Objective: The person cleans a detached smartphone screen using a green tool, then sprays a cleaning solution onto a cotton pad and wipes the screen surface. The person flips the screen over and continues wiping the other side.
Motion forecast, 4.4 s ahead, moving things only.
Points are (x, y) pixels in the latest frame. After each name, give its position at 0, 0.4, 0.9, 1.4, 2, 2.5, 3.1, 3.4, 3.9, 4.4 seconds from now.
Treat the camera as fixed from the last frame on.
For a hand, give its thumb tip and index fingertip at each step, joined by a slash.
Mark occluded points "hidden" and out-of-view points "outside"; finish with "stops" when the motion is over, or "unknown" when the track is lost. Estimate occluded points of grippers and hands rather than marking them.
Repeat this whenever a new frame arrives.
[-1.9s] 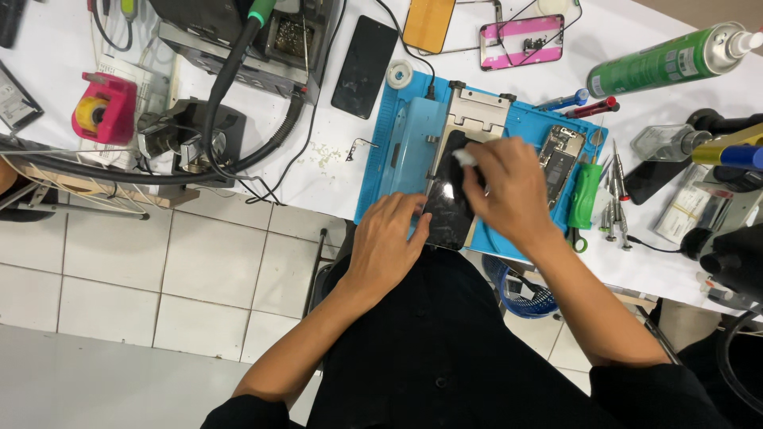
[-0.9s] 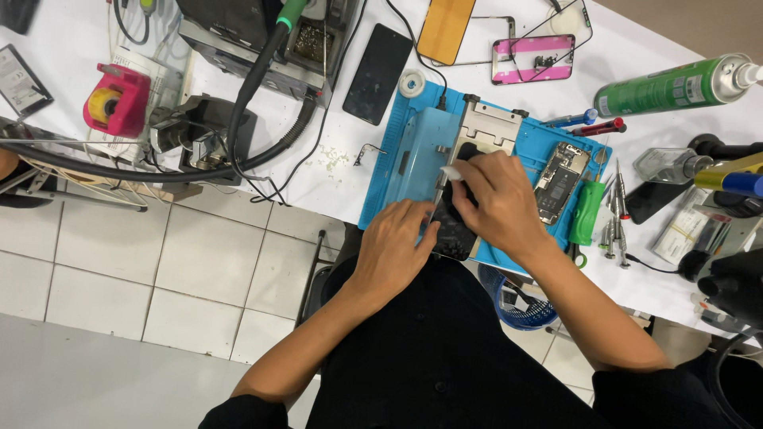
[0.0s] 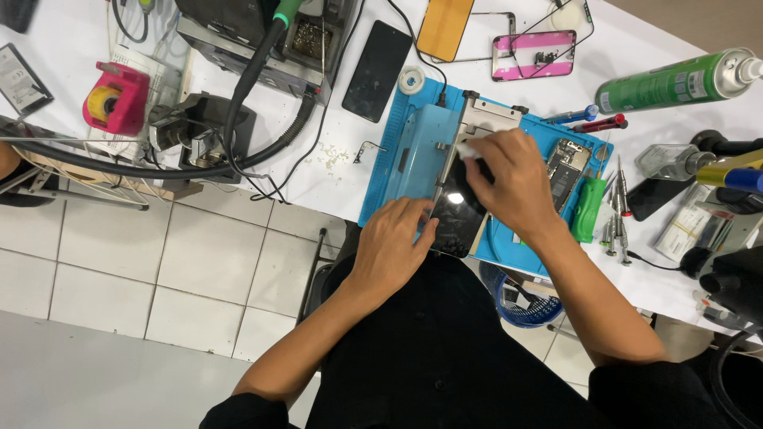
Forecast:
white cotton pad: (467, 150) (458, 165) (466, 152) (456, 151) (459, 145) (460, 146) (469, 132) (487, 155) (480, 155) (476, 148)
left hand: (436, 228)/(433, 213) (437, 227)/(434, 212) (466, 245)/(471, 209) (472, 244)/(468, 211) (466, 238)/(466, 209) (467, 237)/(465, 209) (468, 237)/(469, 208) (473, 236)/(468, 207) stops
right hand: (470, 164)/(469, 150) (459, 178)/(459, 165) (472, 166)/(470, 154) (462, 163)/(460, 153) (463, 159)/(464, 146) (464, 157)/(463, 149) (476, 144)/(475, 135) (490, 165)/(491, 155) (486, 165)/(482, 161) (483, 156)/(476, 150)

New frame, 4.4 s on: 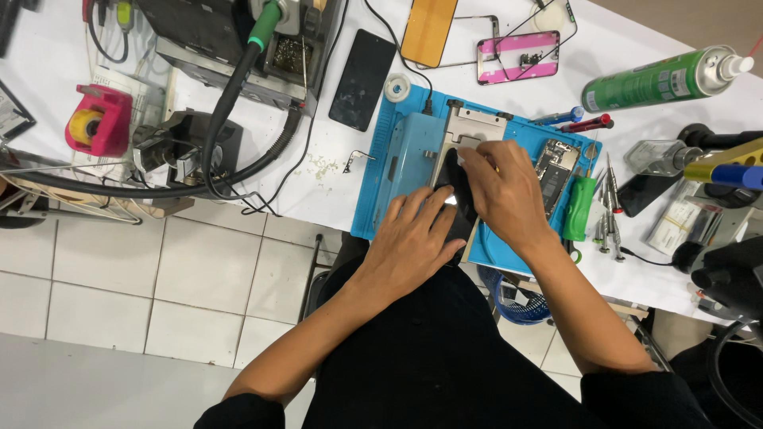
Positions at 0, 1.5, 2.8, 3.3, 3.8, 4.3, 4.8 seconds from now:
white cotton pad: (461, 157) (482, 165) (441, 178) (439, 170) (449, 154) (437, 169) (442, 162)
right hand: (469, 165)/(462, 159) (483, 181)/(482, 168) (446, 188)/(441, 184) (442, 183)/(441, 175) (449, 167)/(450, 154) (442, 184)/(440, 172) (446, 176)/(442, 164)

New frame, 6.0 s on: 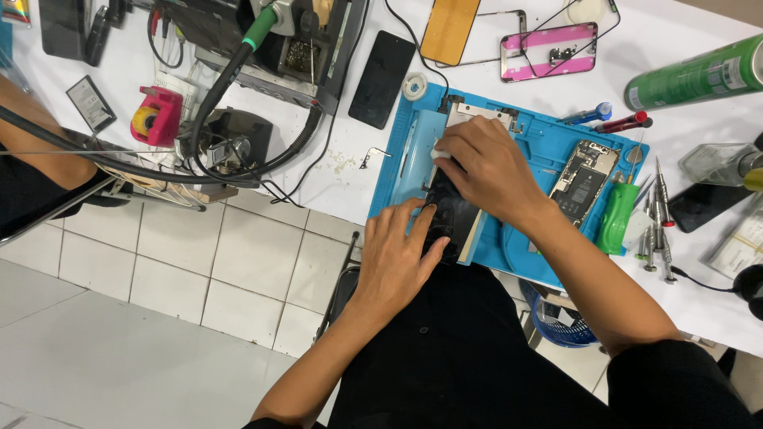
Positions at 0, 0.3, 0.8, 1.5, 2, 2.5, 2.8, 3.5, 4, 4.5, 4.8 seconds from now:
white cotton pad: (439, 153) (445, 152) (442, 155) (437, 155) (439, 156) (439, 156) (444, 155) (441, 159) (436, 163) (511, 114) (548, 153)
right hand: (438, 161)/(438, 153) (444, 164)/(444, 154) (440, 166)/(439, 157) (442, 167)/(440, 165) (444, 165)/(440, 161) (442, 165)/(440, 163) (451, 163)/(446, 158) (450, 171)/(442, 162) (442, 174)/(437, 166) (510, 126)/(512, 104) (545, 164)/(555, 140)

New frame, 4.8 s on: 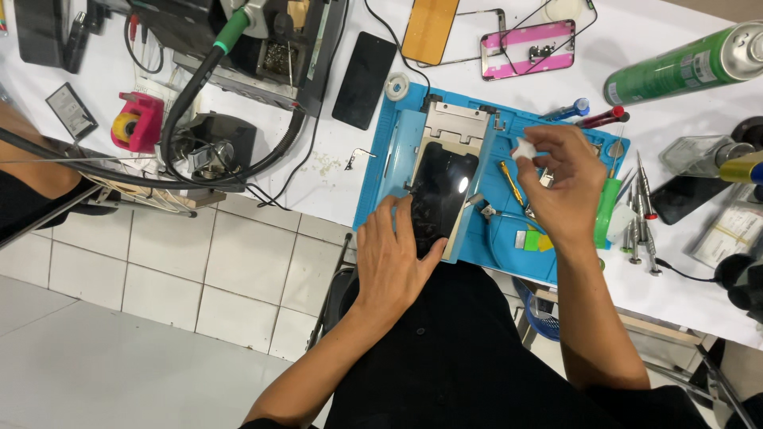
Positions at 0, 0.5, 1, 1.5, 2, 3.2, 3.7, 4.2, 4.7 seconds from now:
black smartphone screen: (440, 199) (446, 200) (447, 206) (507, 223) (549, 182) (524, 227) (506, 232) (472, 236) (524, 231)
white cotton pad: (525, 150) (527, 172) (547, 191) hidden hidden hidden hidden hidden hidden
left hand: (443, 247)/(411, 203) (445, 245)/(417, 193) (437, 229)/(428, 210) (480, 242)/(487, 220) (437, 182)/(465, 141) (464, 205)/(462, 164) (437, 204)/(448, 158) (325, 297)/(509, 172) (359, 190)/(596, 181)
right hand: (523, 162)/(530, 137) (527, 183)/(530, 164) (553, 195)/(527, 184) (575, 226)/(570, 225) (630, 215)/(612, 224) (577, 280)/(585, 255) (560, 294)/(562, 275) (534, 303)/(520, 319) (608, 271)/(567, 257)

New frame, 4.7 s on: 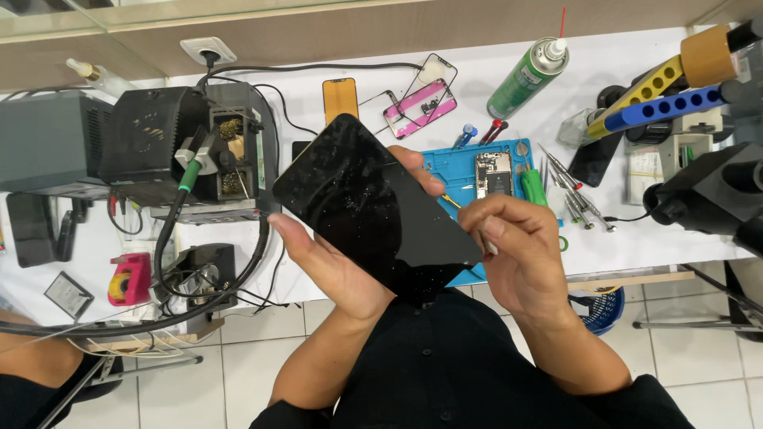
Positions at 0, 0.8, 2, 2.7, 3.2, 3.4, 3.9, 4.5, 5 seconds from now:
black smartphone screen: (376, 210) (388, 213) (401, 245) (417, 255) (417, 259) (414, 262) (420, 264) (424, 264) (427, 266)
white cotton pad: hidden (508, 221) (397, 252) (396, 259) (409, 245) (417, 222) (398, 259) (425, 220) (401, 235)
left hand: (274, 224)/(395, 169) (315, 188)/(387, 156) (395, 217)/(419, 216) (388, 207)/(403, 214) (382, 217)/(433, 220) (381, 213)/(435, 216) (382, 220)/(434, 217) stops
right hand: (486, 226)/(464, 230) (520, 235)/(491, 222) (407, 258)/(402, 255) (406, 260)/(401, 267) (420, 245)/(413, 246) (430, 222)/(425, 224) (408, 260)/(403, 264) (436, 220)/(432, 224) (410, 235)/(405, 235)

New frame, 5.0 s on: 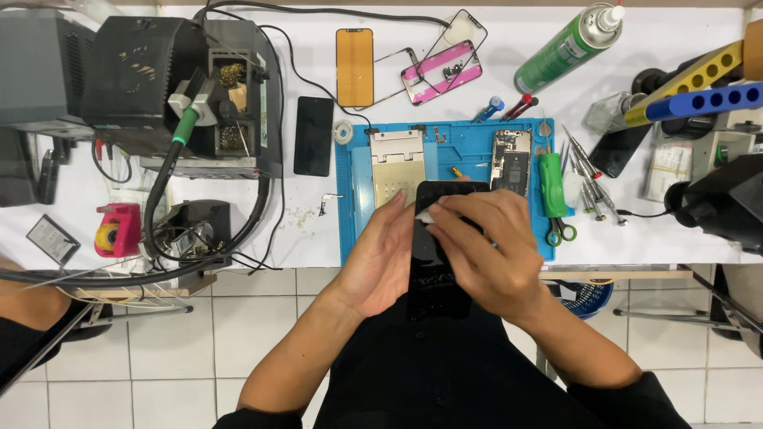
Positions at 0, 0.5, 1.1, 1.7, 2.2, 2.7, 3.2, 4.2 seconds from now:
white cotton pad: (426, 216) (452, 203) (461, 194) (466, 194) (448, 191) (487, 193) (450, 192) (467, 195)
left hand: (406, 196)/(458, 194) (402, 203)/(456, 198) (393, 203)/(453, 199) (395, 198)/(453, 197) (420, 200)/(471, 202) (407, 195)/(463, 195) (414, 202)/(463, 200) (429, 198)/(469, 191)
right hand: (435, 216)/(431, 216) (460, 208)/(460, 206) (469, 200)/(470, 198) (476, 198)/(474, 197) (457, 196)/(457, 193) (496, 198)/(497, 195) (460, 194)/(455, 194) (475, 197)/(471, 197)

